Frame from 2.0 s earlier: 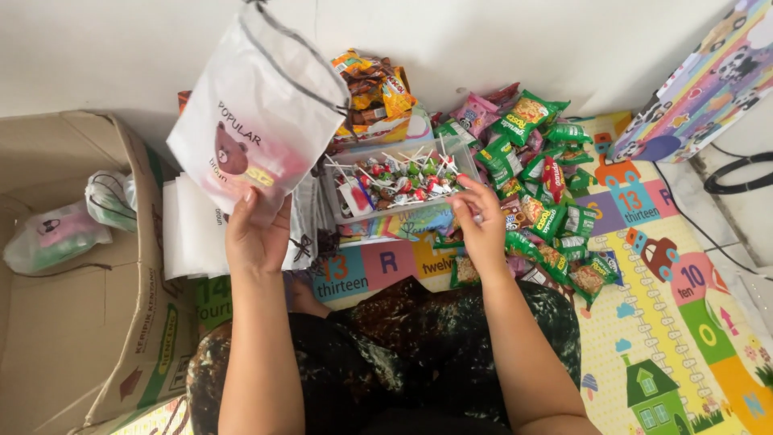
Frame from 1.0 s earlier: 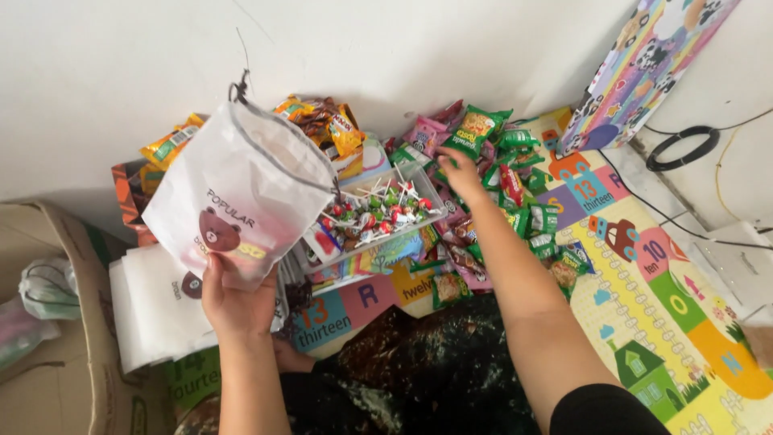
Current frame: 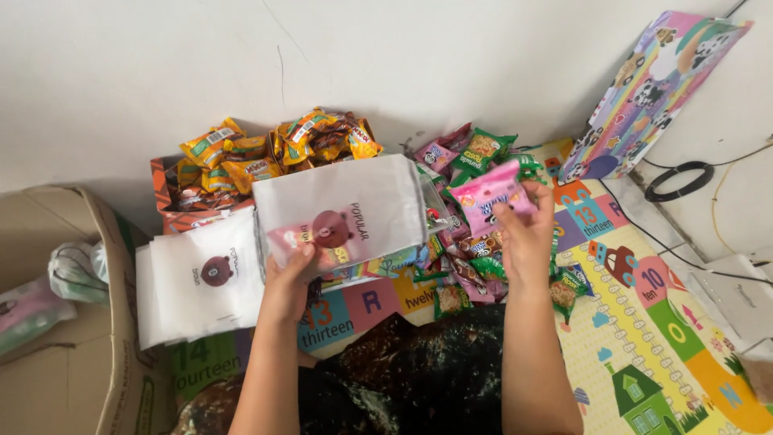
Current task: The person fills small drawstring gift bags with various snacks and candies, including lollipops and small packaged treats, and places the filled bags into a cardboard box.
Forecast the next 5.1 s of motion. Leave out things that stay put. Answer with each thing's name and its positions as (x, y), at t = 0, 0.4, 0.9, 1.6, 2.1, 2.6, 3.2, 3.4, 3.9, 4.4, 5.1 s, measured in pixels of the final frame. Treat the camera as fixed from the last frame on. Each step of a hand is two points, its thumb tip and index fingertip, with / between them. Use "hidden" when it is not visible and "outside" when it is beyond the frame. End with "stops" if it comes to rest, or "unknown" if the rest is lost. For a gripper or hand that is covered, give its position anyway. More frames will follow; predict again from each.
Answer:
translucent drawstring bag with brown bear print: (341, 215) (360, 224) (379, 231) (415, 259) (421, 264) (420, 269) (380, 232) (387, 235) (278, 181) (217, 187) (220, 189)
pink snack packet: (490, 197) (467, 218) (454, 242) (402, 240) (397, 243) (387, 246) (337, 220) (343, 223) (272, 202) (215, 212) (222, 213)
yellow-orange snack packet: (361, 139) (361, 139) (361, 139) (361, 139) (361, 139) (361, 139) (361, 139) (361, 139) (361, 139) (357, 139) (391, 149)
left hand: (309, 243)/(304, 233) (328, 252)/(323, 242) (349, 252)/(345, 243) (383, 277)/(383, 271) (388, 287)/(389, 274) (389, 293)/(388, 276) (353, 254)/(347, 234) (357, 254)/(353, 239) (248, 238)/(280, 213) (194, 243)/(223, 218) (202, 243)/(232, 211)
right hand: (493, 202)/(523, 188) (471, 223)/(482, 200) (464, 247)/(469, 219) (439, 258)/(437, 233) (446, 246)/(432, 230) (452, 240)/(423, 233) (485, 237)/(451, 231) (453, 238)/(454, 228) (463, 211)/(458, 201) (367, 150)/(381, 144) (406, 151)/(416, 155)

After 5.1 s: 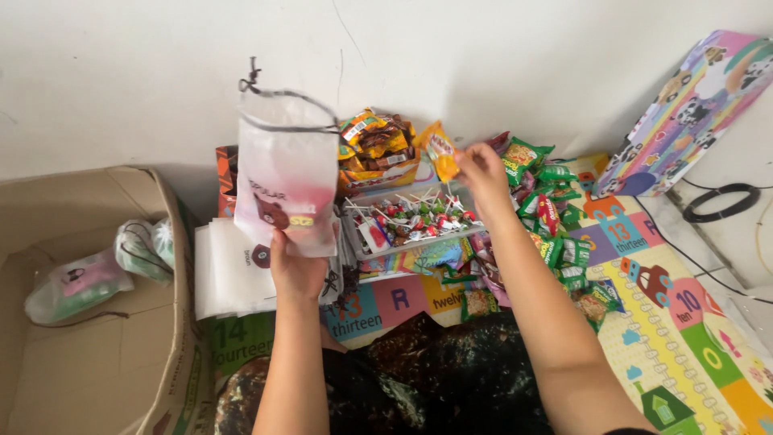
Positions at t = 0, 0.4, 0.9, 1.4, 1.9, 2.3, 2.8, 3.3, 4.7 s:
translucent drawstring bag with brown bear print: (287, 175) (397, 202) (419, 209) (439, 233) (439, 226) (390, 199) (392, 204) (390, 200) (463, 254)
pink snack packet: (290, 197) (394, 231) (393, 226) (392, 221) (392, 217) (355, 206) (360, 216) (353, 211) (407, 239)
yellow-orange snack packet: (440, 151) (455, 226) (475, 225) (490, 222) (505, 218) (518, 215) (439, 237) (469, 203) (456, 233)
left hand: (270, 223)/(294, 197) (361, 231)/(393, 211) (383, 232)/(407, 219) (400, 246)/(403, 234) (407, 243)/(399, 225) (386, 219)/(361, 211) (416, 239)/(390, 227) (393, 226)/(370, 215) (439, 272)/(433, 252)
right hand: (454, 154)/(462, 158) (468, 220)/(475, 212) (449, 240)/(454, 227) (447, 247)/(467, 223) (459, 251)/(496, 226) (509, 224)/(513, 193) (436, 250)/(429, 222) (484, 216)/(485, 217) (482, 232)/(477, 223)

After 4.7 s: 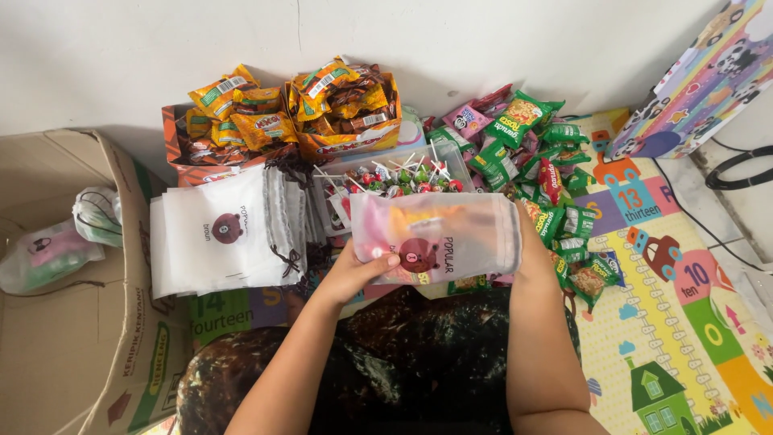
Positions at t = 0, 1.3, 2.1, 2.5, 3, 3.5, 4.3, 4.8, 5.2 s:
translucent drawstring bag with brown bear print: (435, 238) (388, 200) (344, 160) (357, 167) (359, 169) (378, 196) (427, 238) (432, 241) (393, 196)
yellow-orange snack packet: (417, 221) (339, 201) (298, 194) (302, 197) (301, 197) (318, 192) (381, 215) (388, 219) (338, 202)
small lollipop with white stick: hidden hidden hidden hidden hidden (517, 171) (444, 225) (435, 232) hidden
left hand: (406, 259)/(403, 233) (347, 202)/(346, 202) (327, 199)/(310, 170) (329, 212)/(320, 183) (330, 214)/(321, 188) (339, 226)/(336, 199) (395, 265)/(394, 232) (402, 266)/(398, 237) (372, 229)/(359, 204)
right hand: (457, 213)/(453, 202) (468, 214)/(476, 212) (453, 183)/(455, 163) (456, 188)/(463, 185) (450, 192)/(451, 193) (539, 189)/(540, 185) (463, 241)/(466, 229) (456, 238)/(453, 211) (477, 226)/(485, 162)

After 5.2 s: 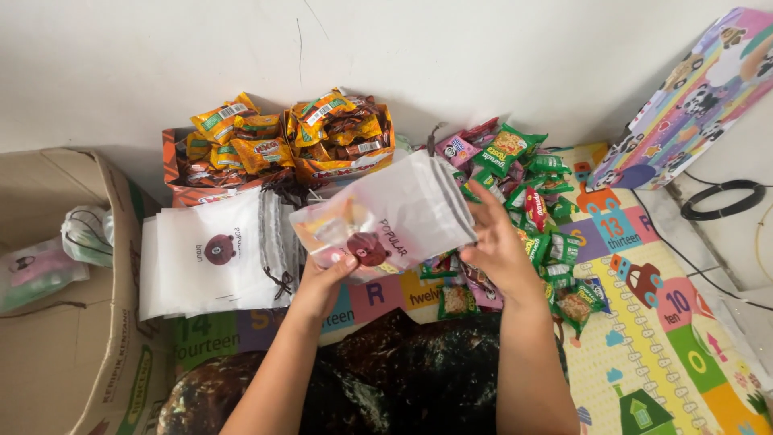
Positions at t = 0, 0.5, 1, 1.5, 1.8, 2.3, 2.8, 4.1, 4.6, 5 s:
translucent drawstring bag with brown bear print: (384, 220) (382, 227) (387, 224) (374, 213) (373, 214) (369, 216) (369, 210) (403, 342) (332, 298) outside
left hand: (363, 251)/(350, 227) (356, 247)/(320, 200) (363, 267)/(383, 253) (336, 241)/(342, 228) (323, 240)/(332, 232) (313, 236)/(324, 231) (286, 234)/(302, 230) (319, 220)/(356, 233) (369, 364)/(308, 315) outside
right hand: (463, 249)/(471, 189) (435, 229)/(426, 216) (433, 221)/(434, 215) (435, 227)/(439, 215) (447, 222)/(445, 216) (446, 224)/(444, 219) (462, 213)/(459, 210) (456, 380)/(437, 237) (402, 362)/(372, 295) (386, 275)/(379, 238)

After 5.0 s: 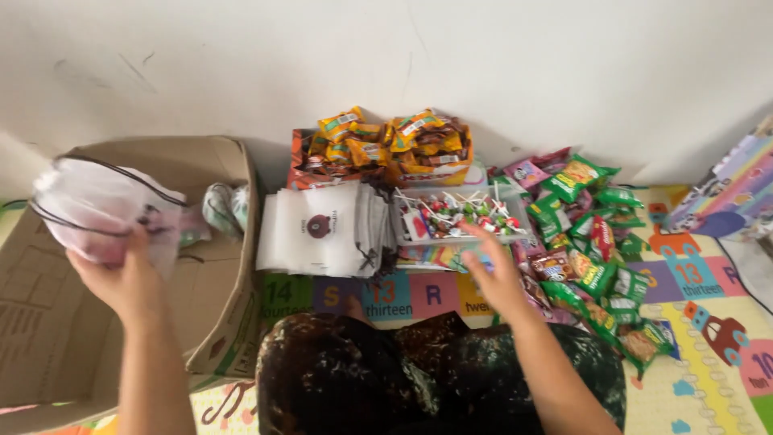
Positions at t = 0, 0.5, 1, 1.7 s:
translucent drawstring bag with brown bear print: (109, 215) (186, 232) (199, 207) (197, 214)
filled drawstring bag with pink and green snacks: (191, 225) (191, 225) (191, 225) (159, 227)
left hand: (146, 230)/(81, 223) (198, 245)/(176, 250) (214, 217)/(186, 207) (168, 236)/(150, 251)
right hand: (465, 254)/(460, 228) (469, 244)/(473, 225) (473, 245)/(476, 226) (477, 243)/(478, 227)

